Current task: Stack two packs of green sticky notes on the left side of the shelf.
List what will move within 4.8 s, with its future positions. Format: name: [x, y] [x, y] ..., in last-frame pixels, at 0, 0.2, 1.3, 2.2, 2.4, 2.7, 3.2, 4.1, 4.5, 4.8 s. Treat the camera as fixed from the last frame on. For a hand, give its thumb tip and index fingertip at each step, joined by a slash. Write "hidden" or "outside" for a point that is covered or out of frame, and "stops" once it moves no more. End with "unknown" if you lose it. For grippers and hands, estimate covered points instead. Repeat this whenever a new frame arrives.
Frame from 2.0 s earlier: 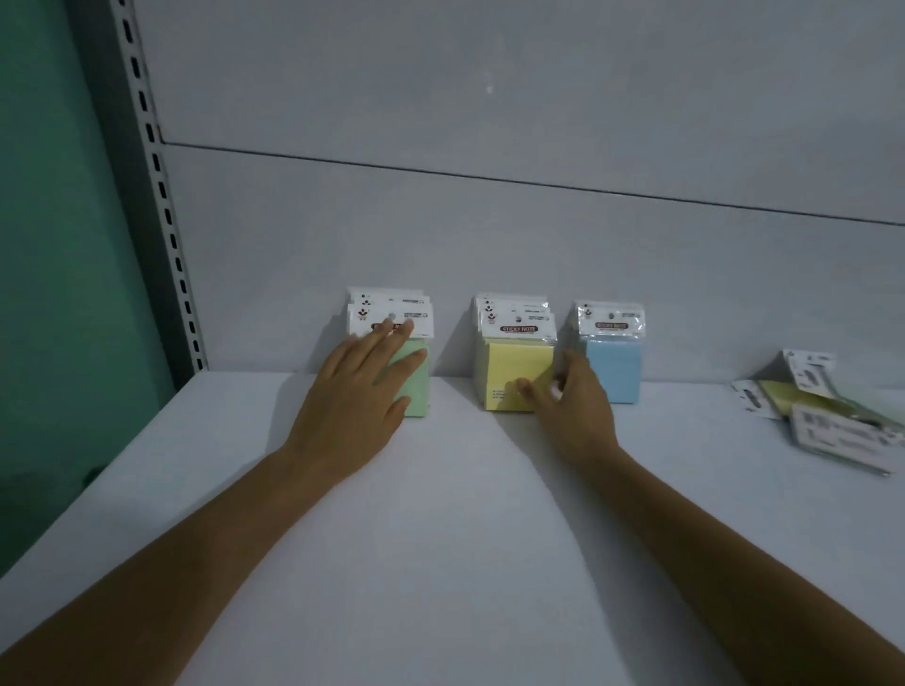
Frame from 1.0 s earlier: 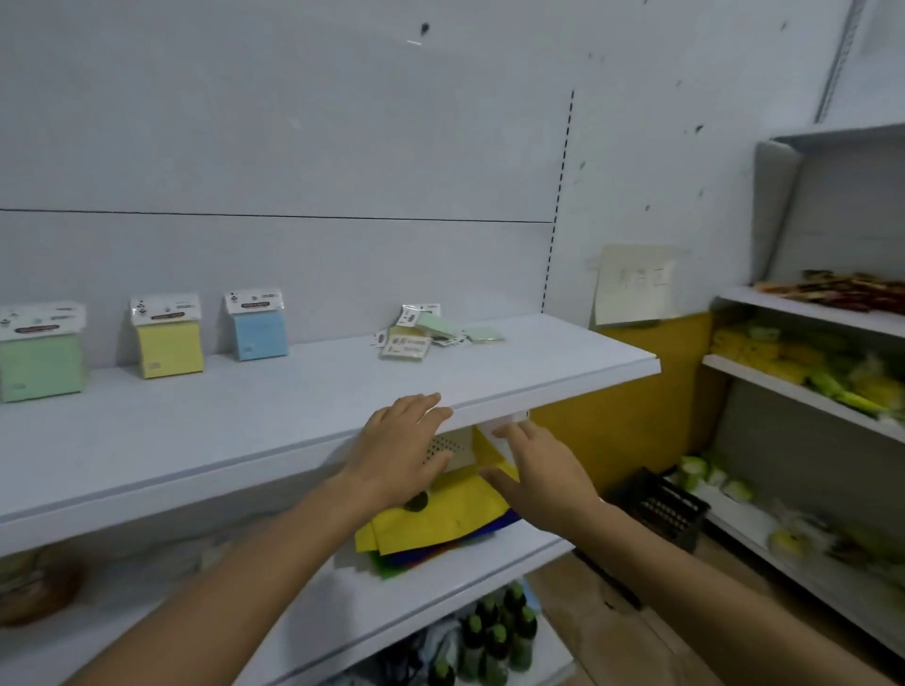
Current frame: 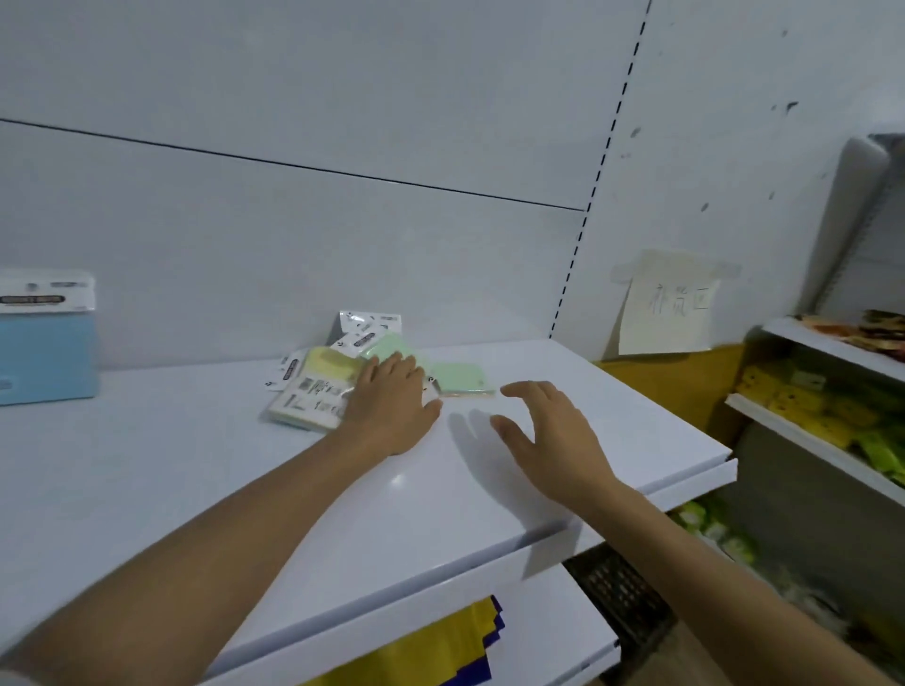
green sticky note pack: [385, 348] [400, 359] [425, 404] [361, 398] [358, 397] [353, 389] outside hidden hidden outside
green sticky note pack: [458, 378] [456, 376] [442, 359] [433, 366] [427, 355] [430, 346] [124, 474] hidden outside outside
left hand: [437, 394]/[420, 362] [438, 389]/[432, 384] [443, 433]/[448, 413] [393, 407]/[376, 386] [393, 409]/[383, 391] [392, 405]/[371, 385] outside unknown
right hand: [494, 411]/[501, 383] [476, 376]/[472, 356] [468, 348]/[471, 332] [459, 365]/[460, 329] [465, 371]/[462, 339] [466, 360]/[466, 332] [152, 496]/[157, 435] unknown

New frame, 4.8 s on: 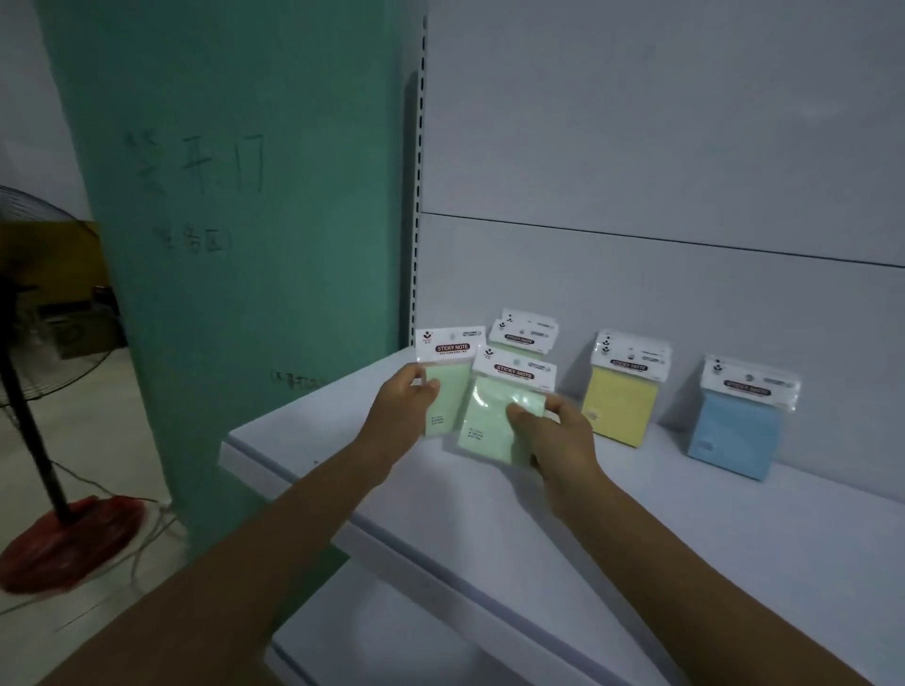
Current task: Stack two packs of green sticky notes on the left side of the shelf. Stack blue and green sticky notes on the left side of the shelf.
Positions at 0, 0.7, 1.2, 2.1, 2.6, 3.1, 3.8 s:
green sticky note pack: [445, 379] [511, 368] [511, 367] hidden hidden hidden hidden
green sticky note pack: [505, 407] [512, 372] [510, 371] stops
left hand: [431, 377]/[444, 383] [498, 375]/[486, 334] [502, 379]/[505, 341] [478, 366]/[469, 331] outside/[887, 620] outside outside
right hand: [513, 407]/[526, 397] [517, 370]/[539, 362] [502, 377]/[523, 352] [511, 408]/[552, 393] outside outside outside

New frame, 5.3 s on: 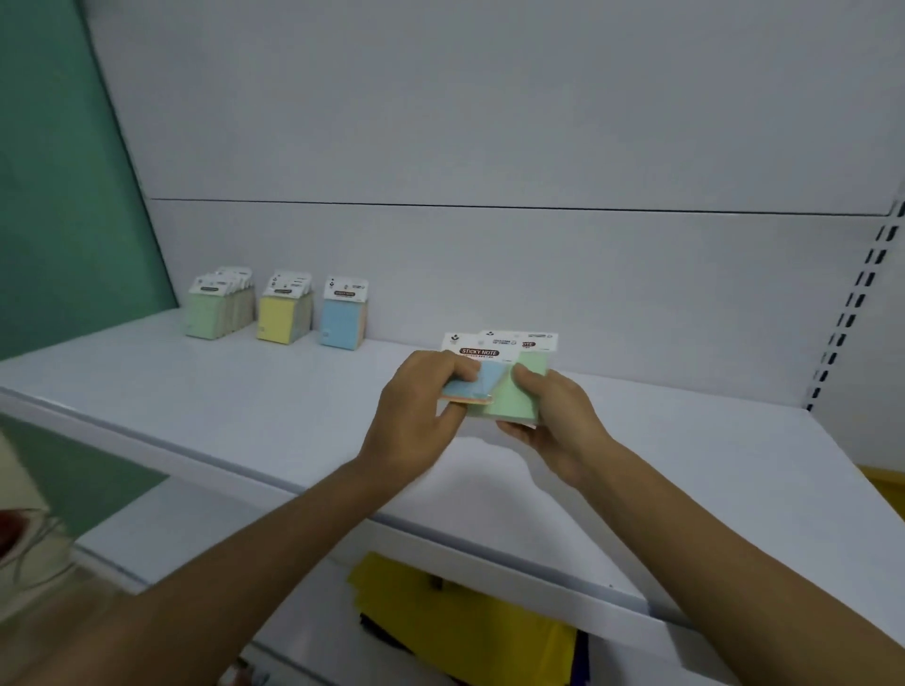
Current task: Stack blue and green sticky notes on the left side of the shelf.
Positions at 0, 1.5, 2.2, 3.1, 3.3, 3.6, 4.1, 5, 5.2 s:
green sticky note pack: [519, 379] [178, 370] [178, 327] [231, 316] [229, 317] [233, 313] [242, 320] stops
blue sticky note pack: [477, 371] [65, 384] [140, 329] [312, 311] [319, 319] [336, 317] [339, 318] [327, 312] [325, 311]
left hand: [464, 396]/[472, 376] [23, 387]/[72, 377] [127, 335]/[154, 328] [195, 318]/[195, 306] [191, 317]/[192, 309] [195, 313]/[191, 303] [200, 315]/[196, 289] [230, 322]/[201, 299] [230, 321]/[203, 301]
right hand: [514, 372]/[505, 363] [119, 381]/[122, 365] [128, 318]/[148, 326] [310, 332]/[324, 316] [318, 335]/[332, 320] [331, 335]/[355, 318] [328, 326]/[356, 324] [298, 334]/[343, 322] [300, 334]/[338, 321]

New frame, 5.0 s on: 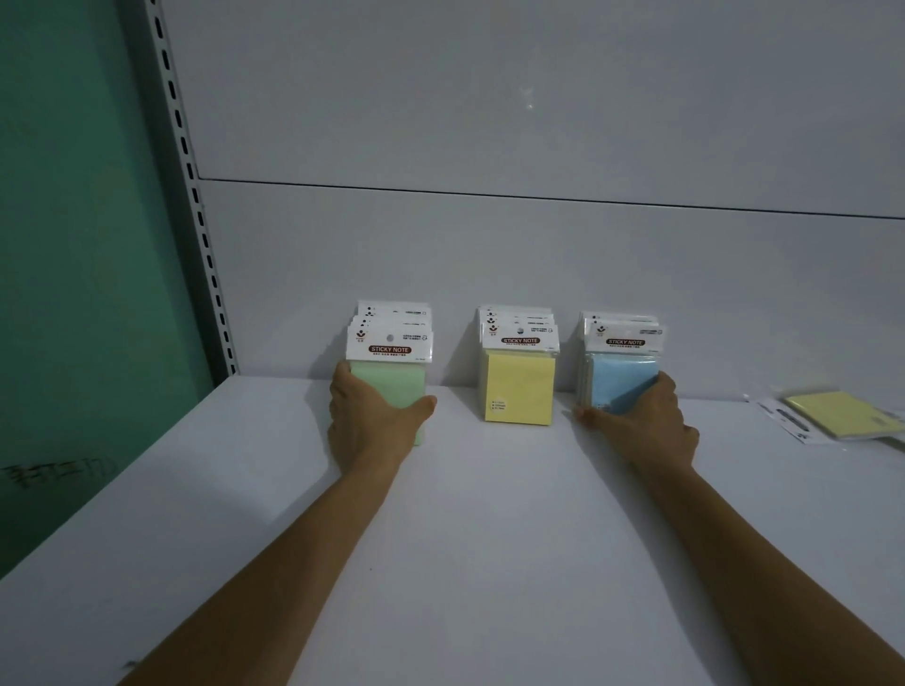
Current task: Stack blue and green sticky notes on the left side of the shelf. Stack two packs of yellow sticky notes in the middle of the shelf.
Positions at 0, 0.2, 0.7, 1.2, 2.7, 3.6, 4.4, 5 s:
yellow sticky note pack: [836, 414] [836, 414] [836, 414] [836, 414] [836, 414] [872, 432] outside outside
yellow sticky note pack: [904, 434] [904, 434] [904, 434] [904, 434] [904, 434] [901, 458] outside outside
left hand: [433, 399]/[350, 363] [430, 397]/[354, 366] [445, 382]/[322, 342] [488, 412]/[475, 353] outside outside/[903, 418] outside outside
right hand: [574, 409]/[641, 382] [582, 408]/[638, 382] [579, 403]/[657, 369] [539, 384]/[559, 338] outside [886, 420]/[856, 408] outside outside

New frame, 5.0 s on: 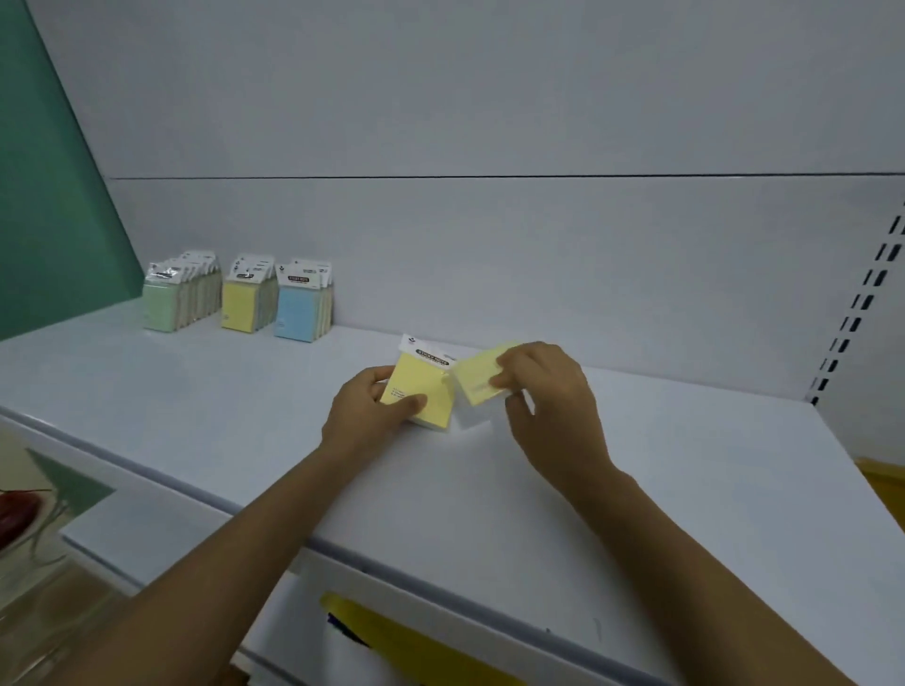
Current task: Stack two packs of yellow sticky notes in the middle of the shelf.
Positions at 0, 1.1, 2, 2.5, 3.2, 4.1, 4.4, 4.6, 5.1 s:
yellow sticky note pack: [421, 383] [117, 379] [46, 344] [135, 305] [184, 310] [232, 307] [234, 303] [235, 300] [182, 293]
yellow sticky note pack: [485, 375] [103, 399] [50, 339] [190, 313] [188, 298] [218, 300] [222, 297] [223, 295] hidden
left hand: [426, 399]/[405, 373] [142, 392]/[153, 382] [27, 343]/[26, 333] [123, 304]/[127, 296] [178, 305]/[189, 299] [227, 311]/[237, 294] [233, 309]/[239, 299] [234, 308]/[239, 298] [133, 289]/[123, 257]
right hand: [525, 396]/[506, 385] [117, 451]/[159, 413] [81, 344]/[60, 336] [227, 334]/[231, 323] [242, 301]/[248, 311] [225, 323]/[252, 308] [226, 319]/[253, 311] [230, 318]/[254, 313] [155, 299]/[176, 284]

